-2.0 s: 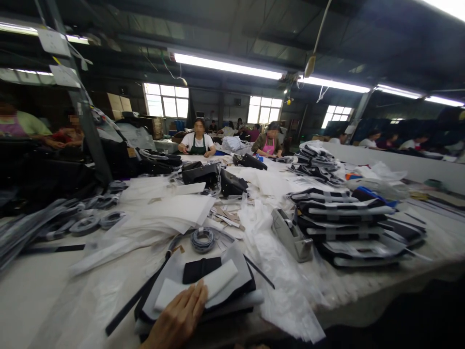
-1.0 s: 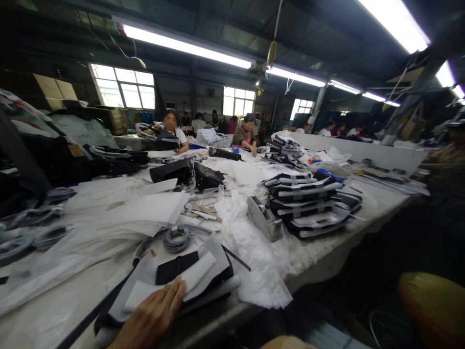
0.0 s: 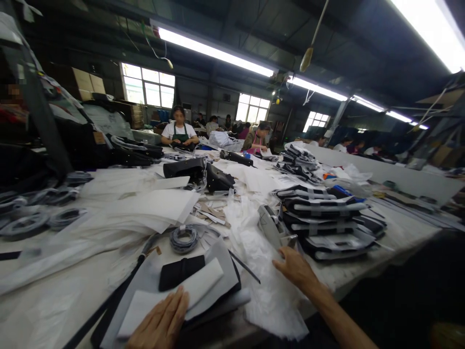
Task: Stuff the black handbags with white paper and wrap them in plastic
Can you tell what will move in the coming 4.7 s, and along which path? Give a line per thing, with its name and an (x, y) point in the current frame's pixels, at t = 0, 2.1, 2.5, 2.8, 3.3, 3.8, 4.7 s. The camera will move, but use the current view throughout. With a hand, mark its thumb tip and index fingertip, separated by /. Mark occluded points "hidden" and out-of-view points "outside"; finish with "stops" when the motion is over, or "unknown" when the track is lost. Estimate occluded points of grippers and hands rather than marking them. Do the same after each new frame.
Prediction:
black flat handbag bundled with white foam padding: hidden (175, 290) (185, 286) (187, 286) (187, 287) (183, 289) (179, 288)
translucent plastic wrapping strip: hidden hidden hidden (206, 233) (204, 237) (201, 243) (207, 270)
right hand: (279, 258)/(278, 258) (224, 242)/(222, 238) (213, 242)/(203, 244) (207, 238)/(205, 242) (207, 243)/(205, 248) (202, 250)/(202, 257) (211, 313)/(199, 312)

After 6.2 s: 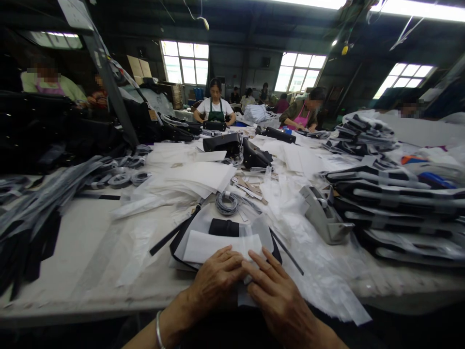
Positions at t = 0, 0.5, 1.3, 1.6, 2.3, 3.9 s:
translucent plastic wrapping strip: (247, 254) (247, 247) (246, 239) (246, 240) (248, 244) (246, 242)
left hand: (244, 276)/(254, 271) (241, 276)/(247, 279) (236, 255)/(242, 257) (246, 267)/(254, 260) (250, 272)/(254, 259) (248, 272)/(252, 257)
right hand: (259, 289)/(251, 294) (259, 286)/(249, 289) (250, 253)/(256, 258) (250, 255)/(254, 255) (287, 272)/(278, 266) (358, 240)/(364, 255)

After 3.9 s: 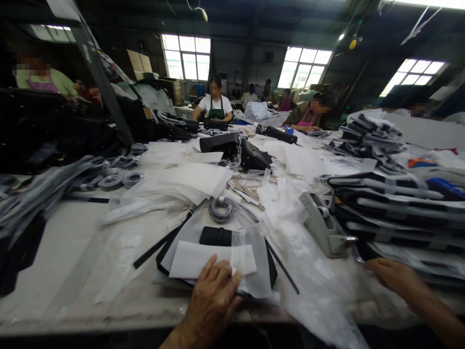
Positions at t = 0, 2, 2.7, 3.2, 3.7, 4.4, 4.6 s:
black flat handbag bundled with white foam padding: (216, 257) (213, 254) (215, 255) (228, 234) hidden hidden hidden
piece of clear tape: (359, 255) (237, 269) hidden hidden hidden hidden hidden
left hand: (239, 288)/(244, 273) (234, 287)/(244, 277) (226, 278)/(240, 273) unknown
right hand: (362, 255)/(368, 271) (236, 269)/(236, 254) (233, 254)/(236, 251) (251, 262)/(251, 256) (411, 275)/(392, 268) (424, 180)/(421, 177) (422, 182)/(417, 178)

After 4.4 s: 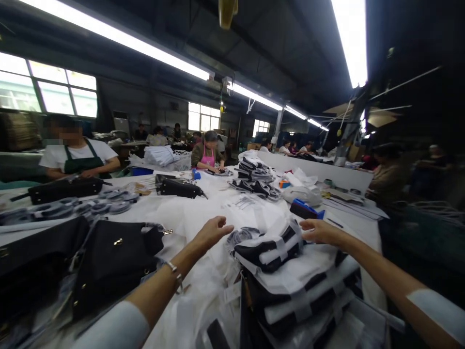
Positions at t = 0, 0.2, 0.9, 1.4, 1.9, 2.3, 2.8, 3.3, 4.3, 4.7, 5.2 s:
black flat handbag bundled with white foam padding: (267, 248) (268, 248) (269, 249) (270, 253) (274, 250) (270, 247) (287, 256) (290, 261) (291, 273) (291, 281) (290, 276)
left hand: (233, 227)/(228, 221) (249, 216)/(244, 212) (258, 208)/(253, 208) (259, 216)/(255, 218) unknown
right hand: (299, 237)/(295, 226) (299, 235)/(293, 225) (303, 236)/(304, 235) (308, 242)/(306, 244) (306, 242)/(305, 245) (296, 226)/(295, 229) (332, 259)/(327, 272) (350, 281)/(333, 287) (333, 281)/(319, 287) (322, 288)/(330, 300) (324, 291)/(328, 294)

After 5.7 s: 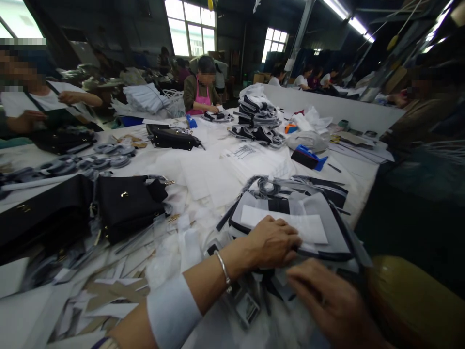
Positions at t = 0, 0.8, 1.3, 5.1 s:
black flat handbag bundled with white foam padding: (285, 221) (284, 220) (282, 222) (251, 195)
left hand: (297, 255)/(298, 248) (296, 254)/(304, 245) (297, 259)/(305, 245) (231, 211)/(222, 189)
right hand: (292, 275)/(287, 276) (258, 316)/(258, 321) (336, 319)/(335, 317) (267, 172)/(267, 178)

